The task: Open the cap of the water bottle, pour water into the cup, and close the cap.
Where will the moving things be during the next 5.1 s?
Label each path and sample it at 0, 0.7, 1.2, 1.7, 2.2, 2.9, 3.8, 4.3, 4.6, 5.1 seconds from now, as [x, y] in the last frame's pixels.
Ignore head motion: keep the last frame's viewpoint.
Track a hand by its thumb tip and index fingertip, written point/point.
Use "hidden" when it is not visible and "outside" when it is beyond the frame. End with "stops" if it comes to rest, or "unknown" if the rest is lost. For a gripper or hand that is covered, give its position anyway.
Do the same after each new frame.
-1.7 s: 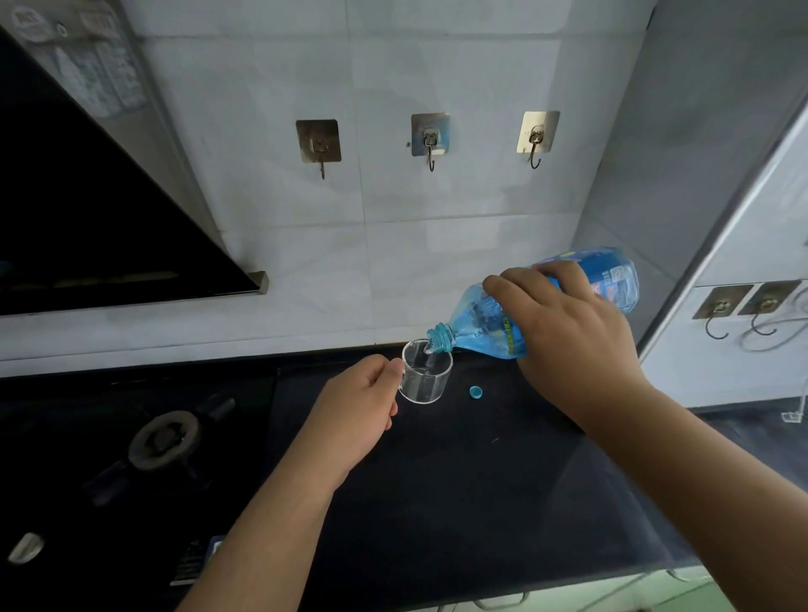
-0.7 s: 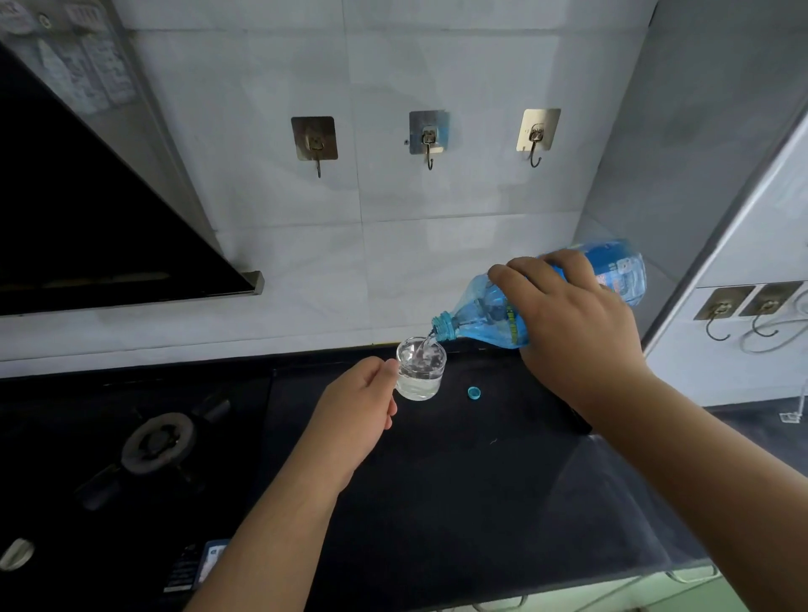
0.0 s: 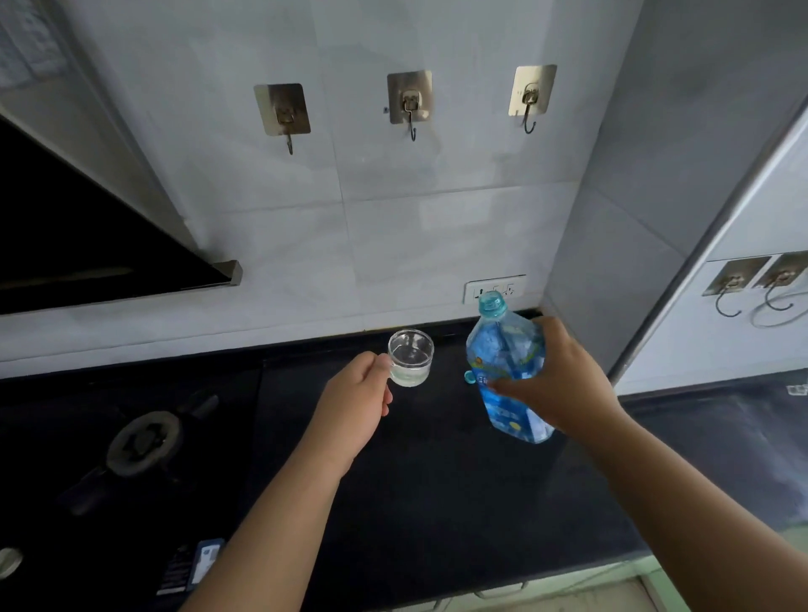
blue plastic water bottle: [510, 372] [476, 460] [477, 461] [476, 458] [480, 456] [484, 437] [481, 426] [486, 337] [442, 327] [339, 319]
small blue bottle cap: [471, 376] [471, 376] [471, 376] [471, 376] [471, 376] hidden [533, 375] [532, 246] [500, 259] [391, 265]
small clear glass cup with handle: [409, 357] [416, 448] [422, 448] [418, 454] stops
left hand: [380, 356]/[391, 382] [398, 455]/[409, 470] [405, 456]/[415, 469] [405, 458]/[392, 460] [493, 475]/[488, 417] [489, 453]/[467, 405] [499, 444]/[465, 403] [512, 354]/[480, 277] [463, 362]/[453, 252] [369, 366]/[335, 224]
right hand: [487, 383]/[528, 335] [475, 479]/[493, 435] [479, 482]/[495, 434] [485, 482]/[494, 431] [490, 481]/[479, 421] [471, 400]/[462, 372] [527, 380]/[520, 370] [520, 262]/[529, 237] [500, 282]/[476, 243] [359, 213]/[395, 220]

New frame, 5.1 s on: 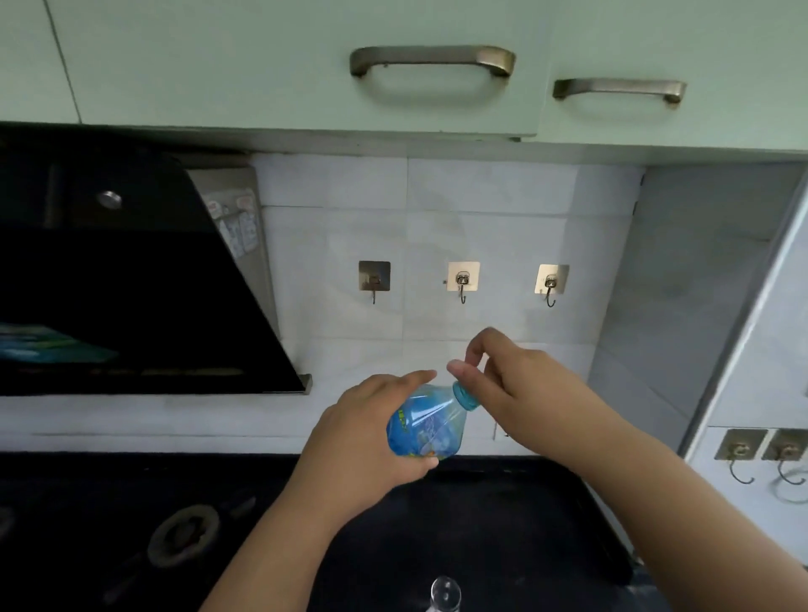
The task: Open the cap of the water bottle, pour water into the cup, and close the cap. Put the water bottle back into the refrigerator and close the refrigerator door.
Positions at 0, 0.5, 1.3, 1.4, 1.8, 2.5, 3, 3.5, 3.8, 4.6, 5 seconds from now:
blue plastic water bottle: [425, 425] [391, 442] [390, 454] [395, 459] [409, 452] [428, 440] [413, 432] [449, 431] [451, 444] [468, 478] outside
small blue bottle cap: [466, 395] [432, 404] [458, 437] [461, 440] [466, 426] [475, 402] [439, 397] [413, 371] [427, 368] [441, 405] outside
left hand: [439, 463]/[433, 367] [406, 482]/[401, 385] [416, 477]/[423, 403] [425, 477]/[429, 406] [432, 480]/[432, 402] [443, 471]/[437, 393] [430, 462]/[412, 391] [443, 414]/[429, 374] [440, 380]/[437, 371] [473, 426]/[451, 410] outside
right hand: [453, 365]/[468, 369] [425, 409]/[446, 408] [455, 397]/[457, 402] [451, 397]/[463, 422] [451, 389]/[481, 429] [458, 383]/[490, 425] [446, 392]/[455, 427] [452, 491]/[467, 426] [458, 512]/[456, 451] [486, 554]/[456, 483] outside

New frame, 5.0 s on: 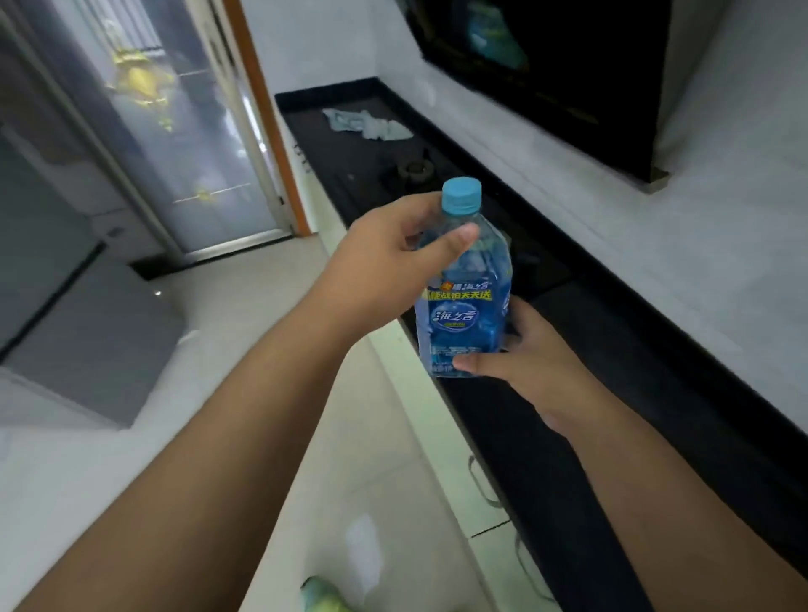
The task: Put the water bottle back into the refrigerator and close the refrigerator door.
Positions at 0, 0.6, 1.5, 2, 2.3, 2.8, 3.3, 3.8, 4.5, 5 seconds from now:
blue plastic water bottle: [462, 290] [67, 314] outside outside outside outside outside outside outside outside
small blue bottle cap: [461, 196] outside outside outside outside outside outside outside outside outside
gray refrigerator door: [38, 246] [38, 246] [38, 246] [38, 246] [38, 246] [38, 246] outside outside outside outside
left hand: [468, 224]/[470, 204] outside/[10, 226] outside outside outside outside outside outside outside outside
right hand: [454, 365]/[470, 299] [120, 376]/[127, 312] outside outside outside outside outside outside outside [24, 113]/[11, 112]

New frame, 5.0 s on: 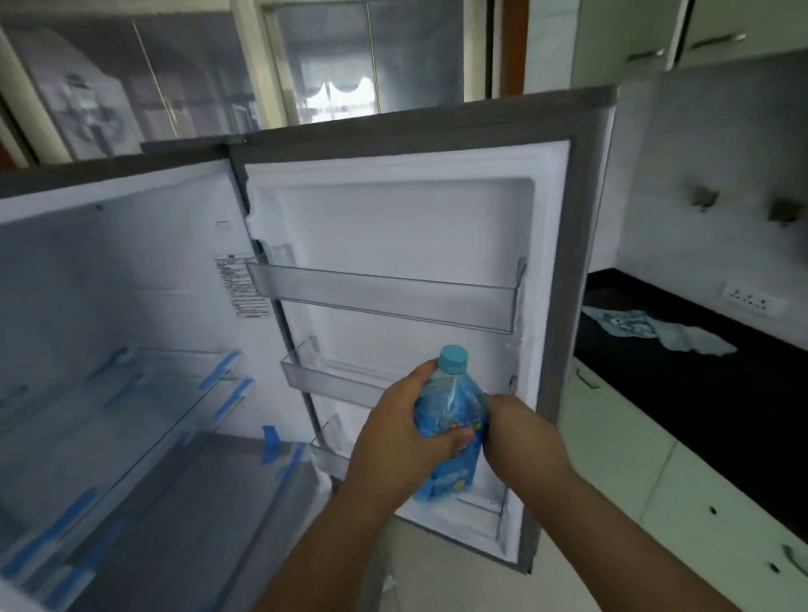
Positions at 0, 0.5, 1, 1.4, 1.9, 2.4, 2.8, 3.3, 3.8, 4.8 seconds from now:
blue plastic water bottle: [449, 427] [484, 308] [386, 179] [349, 232] [360, 243] [360, 243] [360, 243] [360, 243] [360, 243] hidden
small blue bottle cap: [453, 358] [487, 226] [306, 144] [306, 177] [305, 211] [305, 240] [305, 240] [305, 240] hidden hidden
gray refrigerator door: [410, 322] [404, 300] [404, 300] [404, 300] [404, 300] [404, 300] [389, 290] [458, 310] [484, 341] [212, 405]
left hand: [469, 433]/[445, 362] [507, 310]/[478, 234] [378, 193]/[323, 124] [337, 238]/[310, 216] [324, 240]/[318, 235] [504, 275]/[502, 227] [503, 285]/[498, 244] [474, 325]/[478, 270] [329, 436]/[342, 346] [72, 605]/outside
right hand: [491, 427]/[478, 430] [480, 354]/[485, 295] [407, 213]/[418, 155] [372, 242]/[370, 206] [400, 238]/[401, 197] [541, 288]/[545, 266] [601, 305]/[601, 287] [589, 230]/[603, 192] [519, 281]/[528, 199] outside

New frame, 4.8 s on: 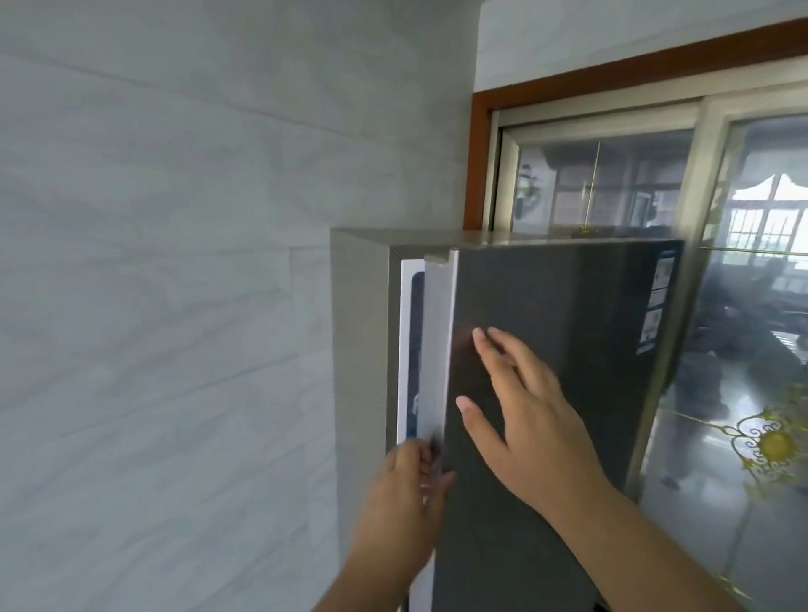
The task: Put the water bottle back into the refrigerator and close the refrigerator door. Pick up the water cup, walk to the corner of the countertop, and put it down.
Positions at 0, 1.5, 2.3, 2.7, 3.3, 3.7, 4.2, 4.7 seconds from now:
gray refrigerator door: [555, 423] [500, 419] [543, 583] stops
left hand: [448, 469]/[435, 462] [408, 406]/[400, 391] outside unknown
right hand: [461, 397]/[477, 330] [435, 399]/[442, 347] unknown

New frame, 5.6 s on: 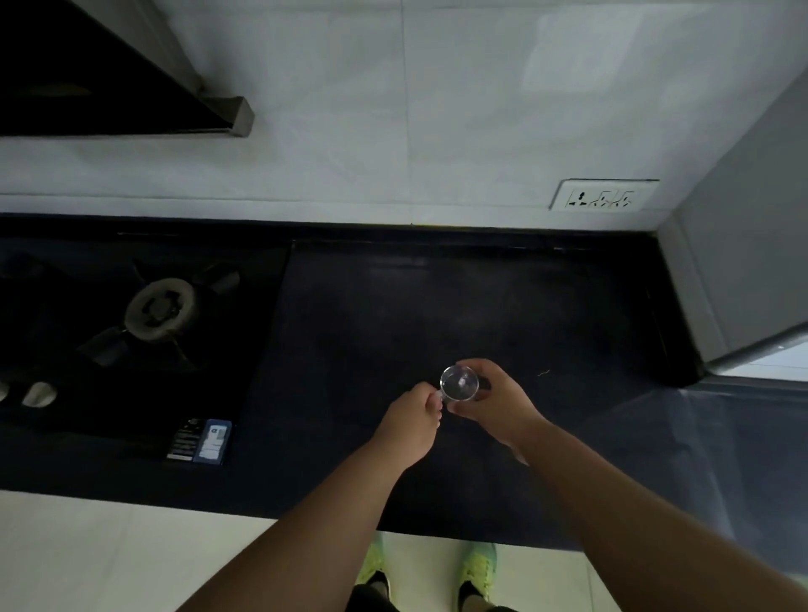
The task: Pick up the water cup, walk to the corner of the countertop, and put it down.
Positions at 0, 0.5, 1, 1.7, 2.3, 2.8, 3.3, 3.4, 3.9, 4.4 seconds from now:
small clear glass cup with handle: [460, 384] [447, 344] [409, 327] [286, 473] outside hidden outside outside outside outside
left hand: [436, 395]/[443, 408] [411, 353]/[420, 374] [364, 324]/[372, 372] [216, 507]/[258, 546] outside unknown
right hand: [451, 413]/[456, 371] [426, 380]/[439, 323] [386, 377]/[392, 306] [297, 538]/[274, 434] outside outside outside outside outside outside

